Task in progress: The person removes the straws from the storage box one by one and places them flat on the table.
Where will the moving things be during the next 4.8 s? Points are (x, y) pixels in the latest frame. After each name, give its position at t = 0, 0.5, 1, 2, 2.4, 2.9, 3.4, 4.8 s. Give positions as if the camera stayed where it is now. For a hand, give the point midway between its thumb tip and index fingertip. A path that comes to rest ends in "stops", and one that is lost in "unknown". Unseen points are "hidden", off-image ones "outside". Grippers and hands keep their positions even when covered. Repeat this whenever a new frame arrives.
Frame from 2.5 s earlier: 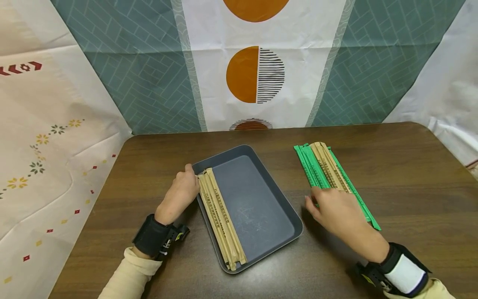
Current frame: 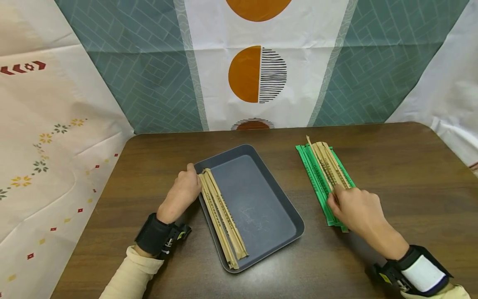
brown paper-wrapped straw: hidden hidden hidden (221, 214) (226, 210) (247, 180) (320, 176) (320, 183)
right hand: (336, 201) (332, 204) (310, 201) (233, 244) (239, 242) (264, 221) (335, 207) (263, 215)

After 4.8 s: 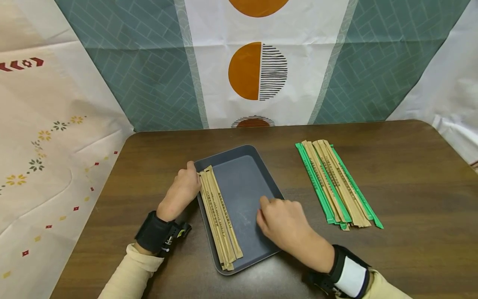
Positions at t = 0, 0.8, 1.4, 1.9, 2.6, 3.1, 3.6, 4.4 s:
brown paper-wrapped straw: (225, 212) (223, 212) (237, 198) (291, 170) (328, 179) (327, 180) (328, 182) hidden
right hand: (263, 214) (232, 234) (250, 219) (303, 194) (340, 199) (338, 201) (275, 202) (226, 242)

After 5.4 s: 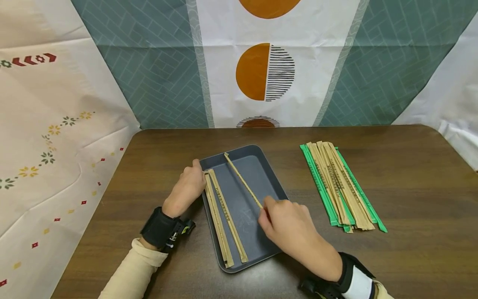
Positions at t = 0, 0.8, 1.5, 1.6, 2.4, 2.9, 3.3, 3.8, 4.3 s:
brown paper-wrapped straw: (249, 190) (323, 176) (316, 182) stops
brown paper-wrapped straw: (228, 215) (228, 215) (228, 215) (228, 215) (228, 215) (228, 215) (228, 216) (227, 214) (242, 188)
right hand: (265, 215) (337, 201) (337, 209) (337, 209) (319, 198) (270, 215) (239, 244) (240, 246) (255, 225)

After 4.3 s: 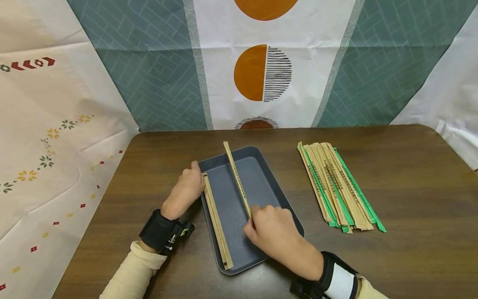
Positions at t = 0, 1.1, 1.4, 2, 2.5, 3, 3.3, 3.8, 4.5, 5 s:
brown paper-wrapped straw: (241, 189) (325, 170) (327, 183) (327, 183) (328, 185) (328, 185) hidden hidden hidden hidden
brown paper-wrapped straw: (218, 220) (218, 220) (218, 220) (218, 220) (218, 220) (218, 220) (217, 218) (216, 215) (270, 182) (329, 179)
right hand: (254, 226) (337, 206) (337, 216) (339, 216) (299, 211) (238, 238) (226, 247) (226, 244) (281, 216) (338, 204)

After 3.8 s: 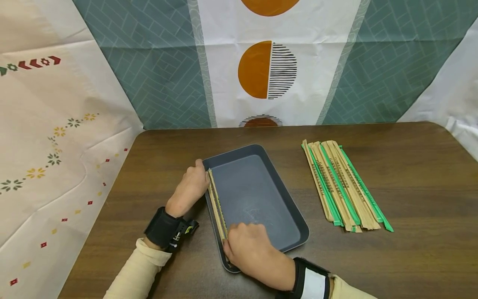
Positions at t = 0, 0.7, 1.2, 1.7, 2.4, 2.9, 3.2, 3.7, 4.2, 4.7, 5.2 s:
brown paper-wrapped straw: (220, 213) (274, 181) (334, 178) (335, 184) (336, 185) hidden hidden hidden hidden hidden hidden
brown paper-wrapped straw: (217, 219) (217, 219) (217, 219) (217, 219) (217, 219) (222, 214) (223, 215) (230, 210) (273, 171) (344, 166) (348, 179)
right hand: (230, 242) (285, 215) (344, 203) (348, 207) (259, 227) (228, 242) (230, 246) (242, 237) (288, 201) (355, 189) (354, 202)

